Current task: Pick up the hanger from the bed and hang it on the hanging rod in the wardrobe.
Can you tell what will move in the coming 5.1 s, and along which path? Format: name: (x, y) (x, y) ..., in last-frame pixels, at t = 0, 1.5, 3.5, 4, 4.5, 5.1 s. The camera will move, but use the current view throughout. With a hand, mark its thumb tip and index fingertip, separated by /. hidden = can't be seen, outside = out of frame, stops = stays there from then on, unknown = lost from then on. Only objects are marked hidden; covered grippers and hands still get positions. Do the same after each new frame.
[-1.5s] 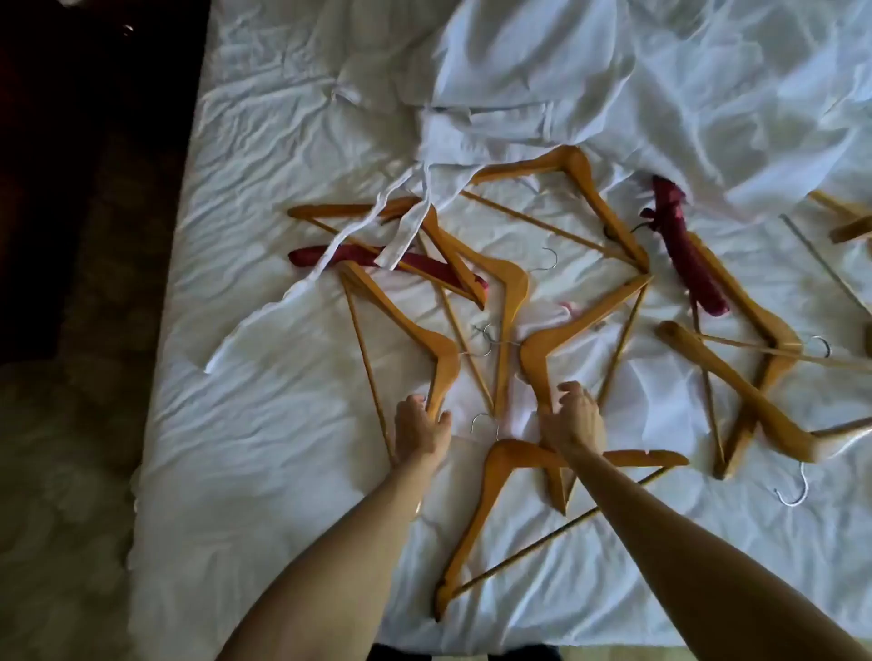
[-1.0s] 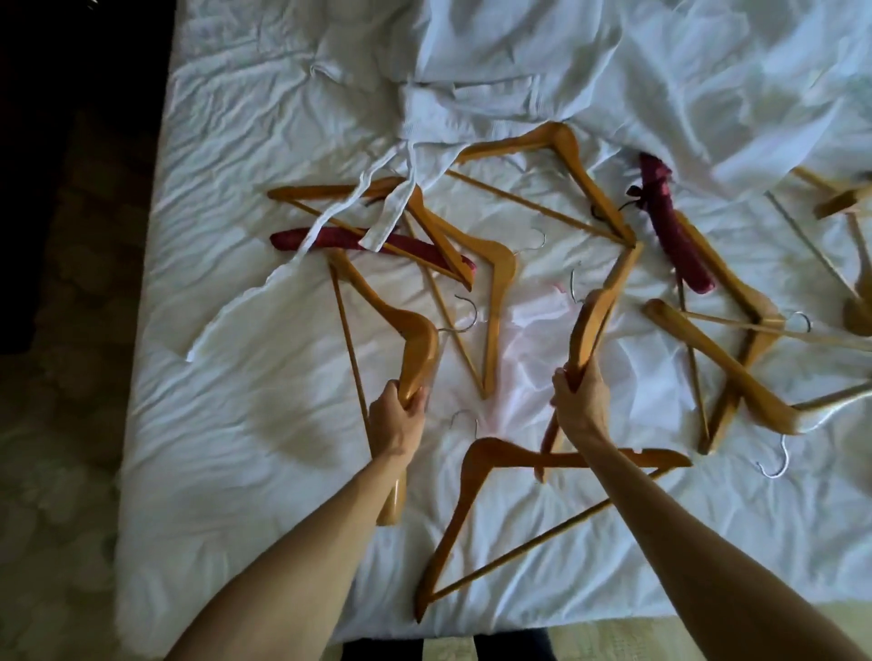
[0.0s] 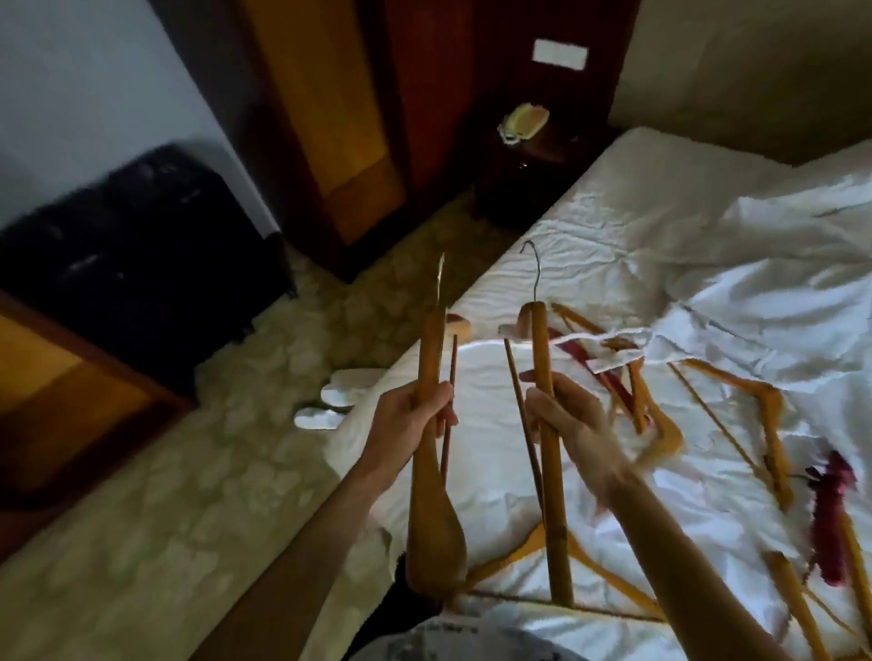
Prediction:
wide-shouldered wooden hanger: (431, 388) outside outside outside outside hidden
slim notched wooden hanger: (545, 388) outside hidden hidden outside hidden
left hand: (449, 384)/(456, 406) outside outside outside outside outside
right hand: (531, 392)/(518, 383) outside unknown

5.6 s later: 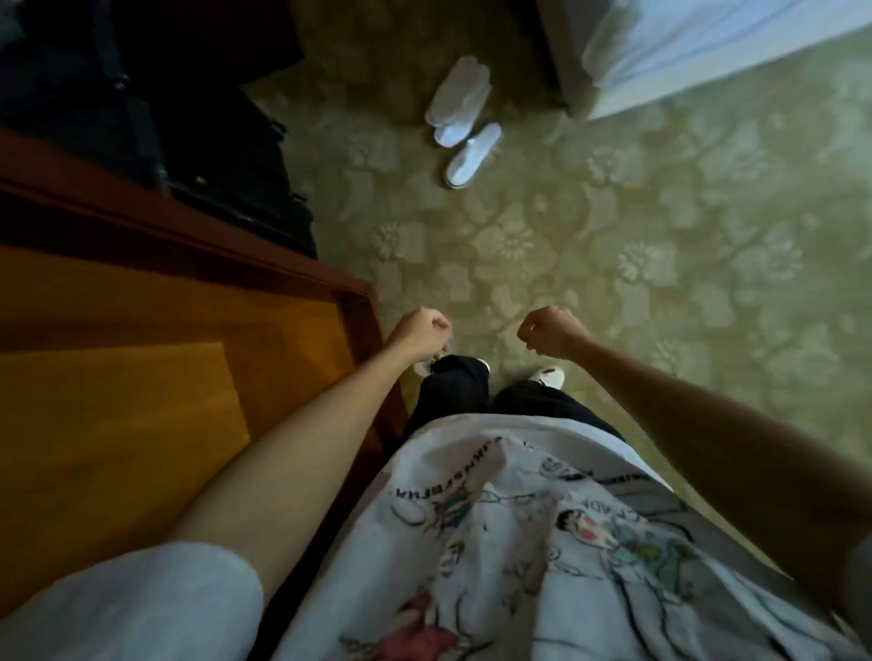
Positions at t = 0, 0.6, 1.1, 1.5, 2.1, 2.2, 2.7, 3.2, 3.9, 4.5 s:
left hand: (448, 330)/(451, 338) (683, 315)/(677, 327) (854, 195)/(835, 209) outside outside outside outside outside outside outside
right hand: (526, 335)/(518, 342) (747, 437)/(735, 450) outside outside outside outside outside outside outside outside

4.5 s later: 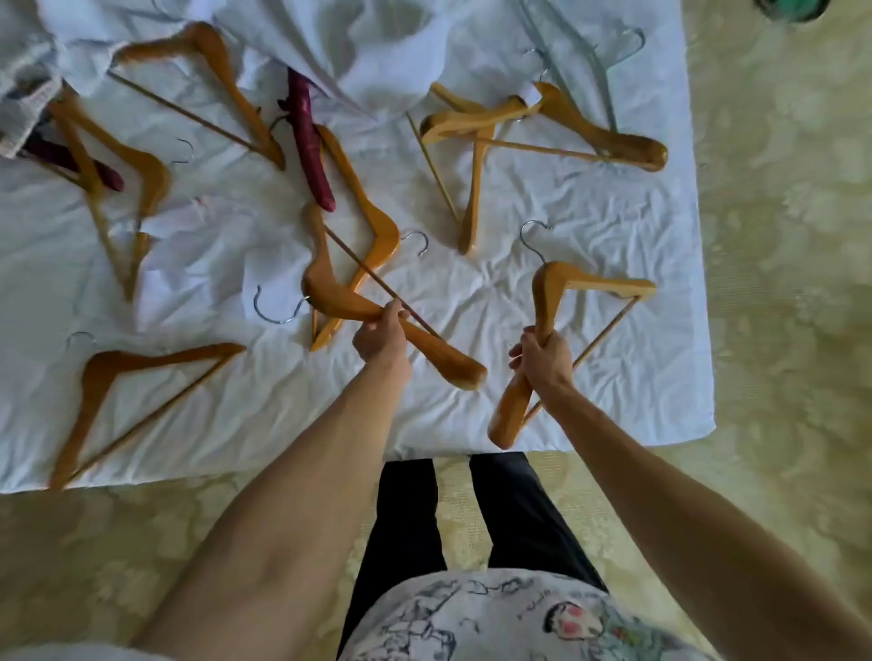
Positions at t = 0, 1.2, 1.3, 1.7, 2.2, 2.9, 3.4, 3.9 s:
wide-shouldered wooden hanger: (347, 305) outside outside outside outside hidden hidden hidden
wide-shouldered wooden hanger: (548, 300) outside outside hidden hidden hidden hidden hidden
left hand: (398, 301)/(406, 314) outside unknown
right hand: (529, 340)/(524, 336) outside outside unknown

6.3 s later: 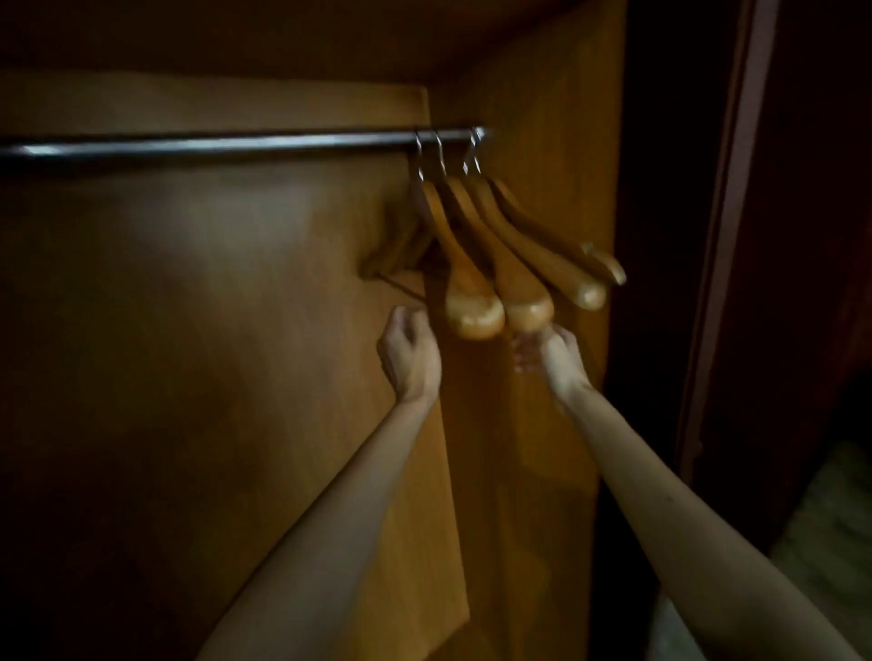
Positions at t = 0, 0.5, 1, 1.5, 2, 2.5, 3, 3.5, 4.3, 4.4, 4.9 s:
left hand: (416, 314)/(429, 330) outside/(635, 660) outside unknown
right hand: (525, 321)/(516, 326) outside unknown

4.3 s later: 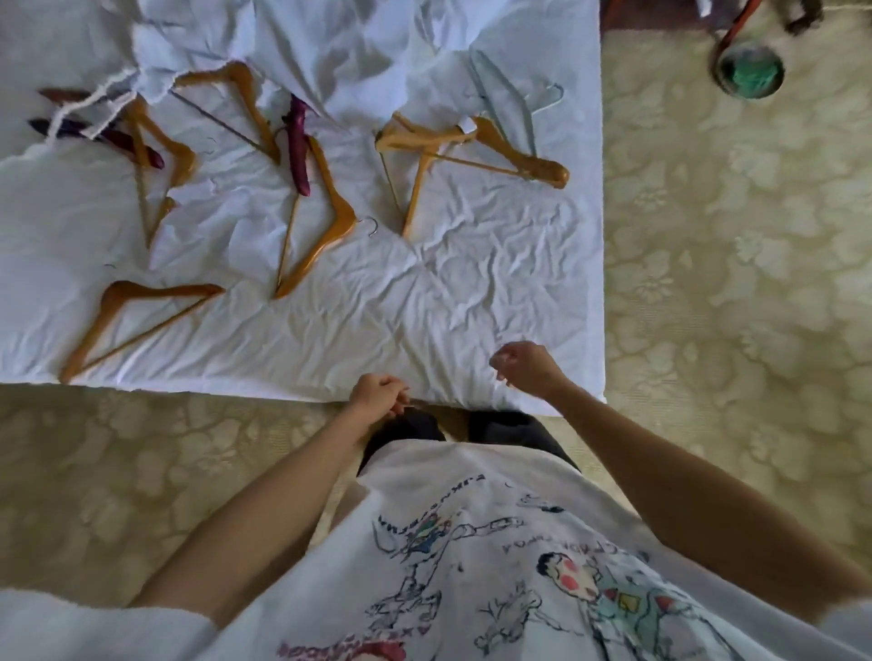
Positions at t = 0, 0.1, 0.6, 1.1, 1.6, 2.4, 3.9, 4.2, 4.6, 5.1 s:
glossy wide-shouldered wooden hanger: (482, 131) (482, 131) (482, 131) (482, 131) (482, 131) (459, 139) outside outside outside outside
pale green plastic hanger: (510, 102) (510, 102) (510, 102) (510, 102) (510, 102) (527, 110) outside outside outside outside
left hand: (402, 386)/(407, 395) (399, 378)/(404, 385) (413, 250)/(416, 256) (423, 184)/(420, 184) (502, 137)/(496, 156) (479, 144)/(480, 156) outside outside outside outside
right hand: (498, 363)/(497, 373) (481, 330)/(480, 339) (495, 217)/(494, 224) (526, 143)/(522, 147) (523, 131)/(538, 135) (521, 122)/(519, 138) outside outside outside outside

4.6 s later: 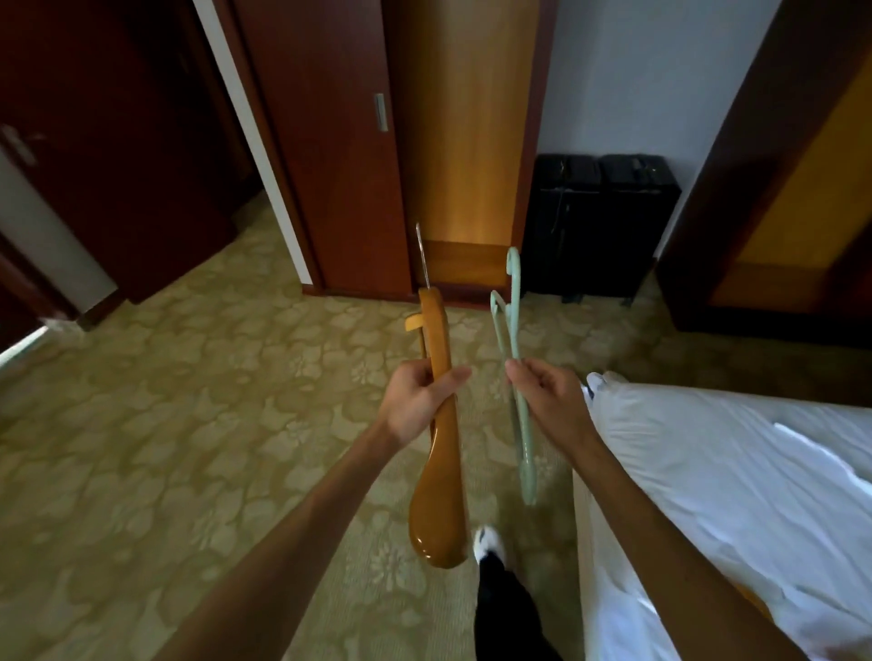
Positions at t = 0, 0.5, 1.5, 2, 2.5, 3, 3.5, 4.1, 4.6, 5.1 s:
glossy wide-shouldered wooden hanger: (440, 375) (435, 195) (411, 95) (442, 28) outside outside outside outside hidden hidden
pale green plastic hanger: (516, 365) (471, 181) (430, 83) (459, 24) outside outside outside outside hidden hidden
left hand: (471, 366)/(455, 393) (453, 172)/(443, 205) (419, 81)/(415, 97) (448, 16)/(447, 30) outside outside outside outside (485, 94)/(480, 103) (472, 193)/(464, 190)
right hand: (506, 361)/(504, 390) (463, 178)/(466, 197) (426, 76)/(427, 91) (456, 17)/(455, 30) outside outside outside outside (485, 108)/(485, 112) (459, 211)/(457, 208)

